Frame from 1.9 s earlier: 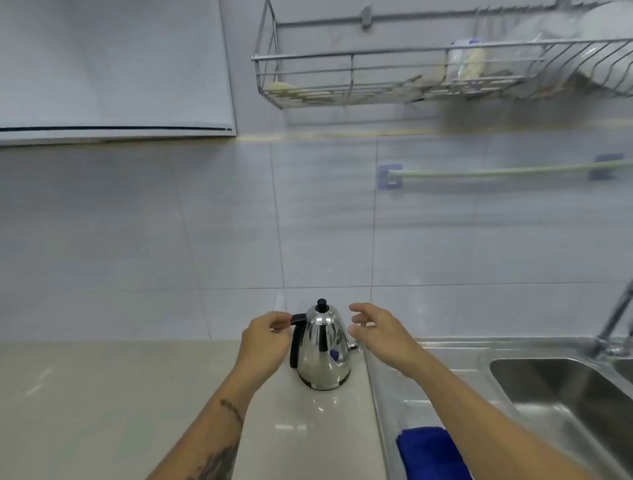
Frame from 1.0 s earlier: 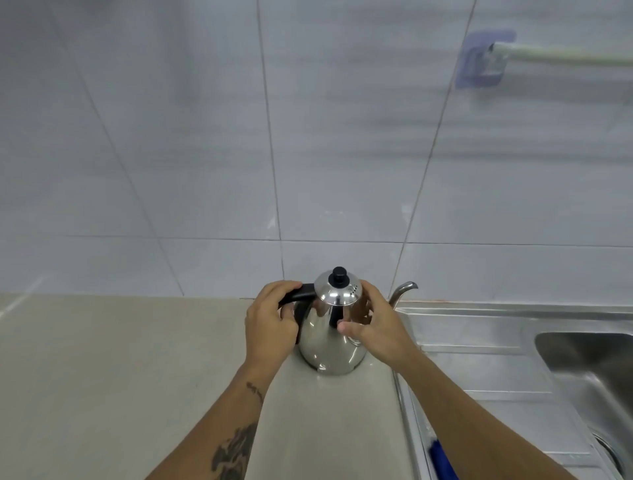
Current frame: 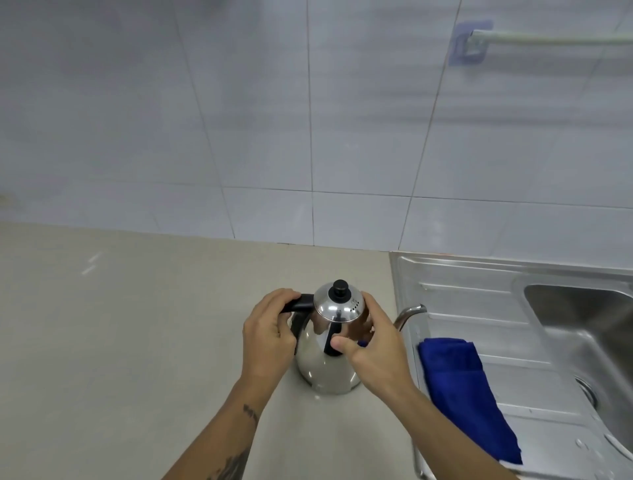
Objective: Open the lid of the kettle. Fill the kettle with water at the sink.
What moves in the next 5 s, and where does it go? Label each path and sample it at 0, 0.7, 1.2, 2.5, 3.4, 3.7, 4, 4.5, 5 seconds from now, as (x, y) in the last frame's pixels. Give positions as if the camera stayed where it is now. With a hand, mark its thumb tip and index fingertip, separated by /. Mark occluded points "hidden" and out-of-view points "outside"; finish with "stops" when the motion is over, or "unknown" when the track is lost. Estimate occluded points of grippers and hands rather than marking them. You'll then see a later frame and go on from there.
stainless steel gooseneck kettle: (332, 346) (326, 353) (329, 349) (330, 342) outside outside outside outside outside
steel kettle lid with black knob: (339, 299) (332, 301) (365, 282) (347, 423) (347, 423) hidden hidden hidden hidden
left hand: (278, 317)/(297, 296) (318, 338)/(308, 293) (318, 340)/(310, 294) (283, 315)/(310, 293) (614, 352)/outside outside outside outside outside
right hand: (332, 344)/(344, 306) (332, 297)/(331, 293) (377, 274)/(367, 276) (394, 330)/(389, 322) outside outside outside outside outside

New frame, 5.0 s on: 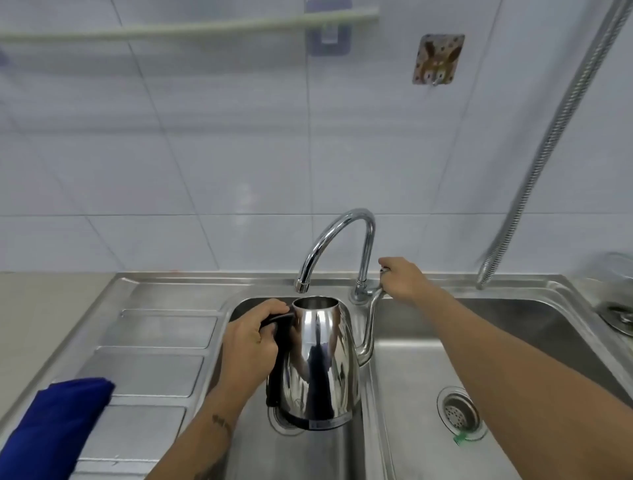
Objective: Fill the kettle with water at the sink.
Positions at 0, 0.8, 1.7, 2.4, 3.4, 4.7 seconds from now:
stainless steel gooseneck kettle: (316, 364) (263, 387) (282, 383) (285, 377) (287, 366) (284, 408)
chrome faucet lever: (384, 271) (368, 300) (369, 310) (369, 310) (372, 296) (382, 277)
left hand: (269, 326)/(291, 311) (220, 343)/(240, 330) (236, 341)/(258, 328) (240, 335)/(260, 322) (246, 329)/(265, 316) (223, 365)/(248, 347)
right hand: (388, 278)/(381, 268) (376, 333)/(366, 307) (385, 356)/(367, 313) (394, 345)/(378, 315) (382, 334)/(370, 302) (354, 370)/(343, 349)

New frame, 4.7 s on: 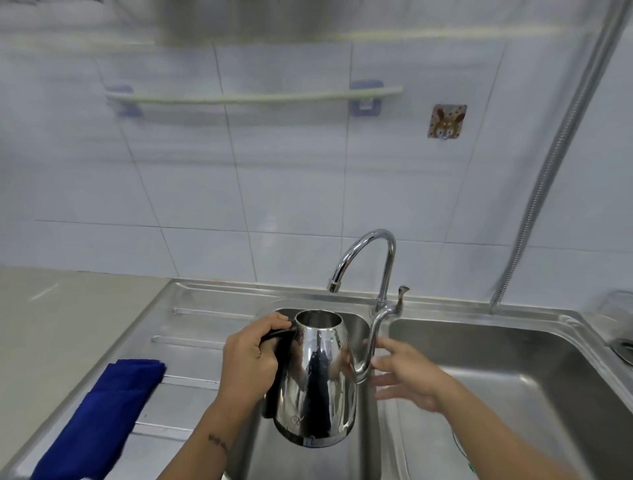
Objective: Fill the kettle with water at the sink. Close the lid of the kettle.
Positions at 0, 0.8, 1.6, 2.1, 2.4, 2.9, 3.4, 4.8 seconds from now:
stainless steel gooseneck kettle: (315, 380) (144, 345) (41, 320) (52, 314) (39, 315) (15, 318) (14, 320) (6, 324)
steel kettle lid with black knob: hidden outside outside outside outside outside (13, 386) (57, 285)
left hand: (269, 342)/(291, 326) (88, 318)/(93, 303) outside/(7, 283) (11, 302)/(21, 286) (0, 316)/(15, 285) outside/(6, 282) outside/(7, 283) outside/(9, 280)
right hand: (373, 364)/(365, 347) (218, 323)/(208, 317) (102, 308)/(95, 300) (104, 306)/(98, 301) (87, 338)/(99, 313) outside outside (27, 288)/(32, 276)

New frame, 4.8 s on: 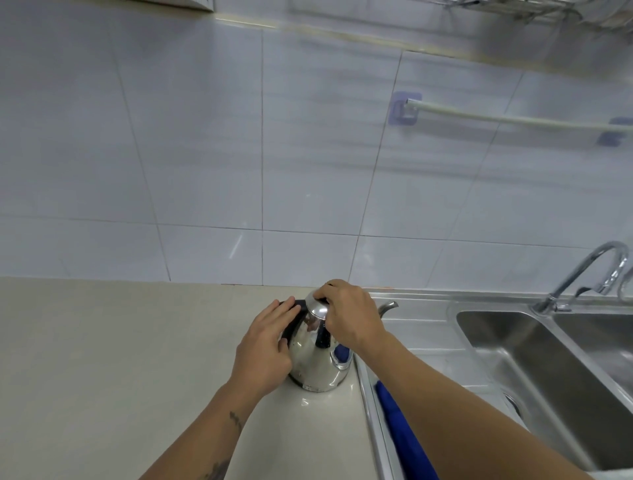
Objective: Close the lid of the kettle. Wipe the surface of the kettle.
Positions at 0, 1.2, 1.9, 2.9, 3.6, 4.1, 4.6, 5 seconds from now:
stainless steel gooseneck kettle: (319, 351) (329, 355) (321, 356) (321, 358) (319, 356) (323, 360) (321, 358) (307, 363)
blue cloth: (404, 435) (415, 434) (339, 340) (350, 368) (332, 366) (343, 372) (344, 380) (335, 370)
left hand: (278, 338)/(299, 301) (294, 352)/(310, 323) (306, 339)/(323, 314) (286, 341)/(310, 309) (307, 351)/(322, 316) (313, 356)/(324, 316) (301, 355)/(318, 310) (262, 346)/(299, 308)
right hand: (330, 309)/(316, 295) (410, 437)/(409, 397) (314, 363)/(356, 326) (354, 373)/(344, 320) (319, 411)/(326, 353) (344, 390)/(350, 341) (353, 374)/(350, 336) (342, 365)/(346, 322)

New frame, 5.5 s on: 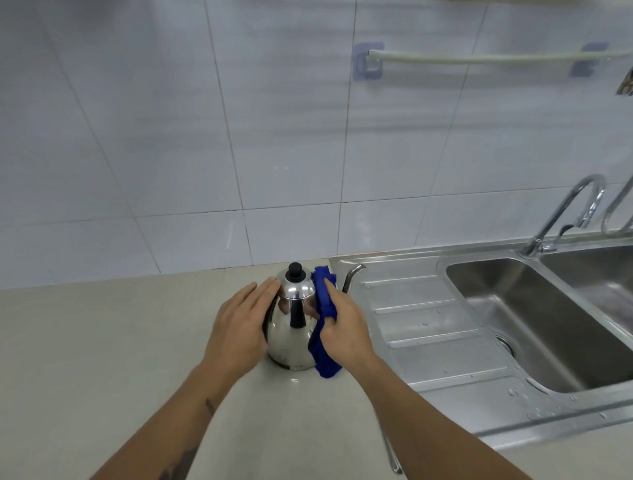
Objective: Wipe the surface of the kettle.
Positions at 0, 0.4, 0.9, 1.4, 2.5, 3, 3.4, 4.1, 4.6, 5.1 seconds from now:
stainless steel gooseneck kettle: (294, 327) (297, 324) (302, 321) (302, 321) (307, 326) (332, 314) (339, 312) (343, 299) (339, 302) (335, 305)
steel kettle lid with black knob: (296, 280) (297, 278) (297, 275) (296, 275) (303, 281) (324, 276) (326, 273) (331, 270) (324, 269) (323, 271)
blue cloth: (323, 325) (350, 341) (338, 339) (330, 340) (343, 335) (358, 351) (357, 329) (353, 319) (353, 306) (339, 299)
left hand: (253, 328)/(275, 283) (321, 302)/(316, 268) (307, 298)/(315, 270) (306, 298)/(316, 271) (311, 303)/(319, 277) (325, 294)/(337, 270) (329, 289)/(336, 265) (342, 270)/(335, 246) (317, 264)/(322, 251) (313, 264)/(319, 252)
right hand: (326, 321)/(318, 283) (365, 329)/(354, 304) (345, 335)/(343, 313) (332, 346)/(330, 316) (360, 322)/(356, 301) (369, 340)/(348, 315) (362, 326)/(352, 286) (354, 297)/(343, 277) (346, 273)/(330, 261) (350, 337)/(338, 288)

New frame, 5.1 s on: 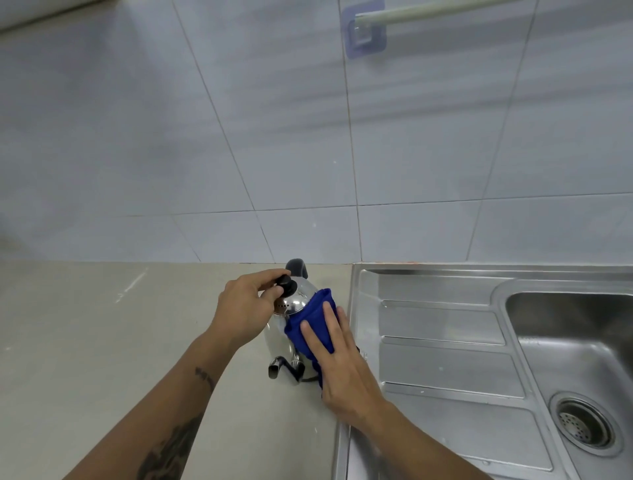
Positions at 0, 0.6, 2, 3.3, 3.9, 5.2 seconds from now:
stainless steel gooseneck kettle: (294, 335) (301, 333) (289, 330) (283, 334) (284, 338) (262, 348)
steel kettle lid with black knob: (288, 294) (290, 292) (276, 290) (274, 292) (271, 297) (254, 304)
blue cloth: (314, 325) (326, 333) (317, 346) (309, 312) (313, 336) (311, 393)
left hand: (276, 286)/(288, 271) (303, 289)/(292, 277) (279, 304)/(284, 269) (274, 309)/(281, 266) (281, 313)/(282, 278) (258, 324)/(254, 284)
right hand: (325, 368)/(305, 315) (335, 334)/(328, 291) (322, 340)/(314, 308) (306, 335)/(305, 282) (315, 339)/(305, 304) (317, 364)/(290, 326)

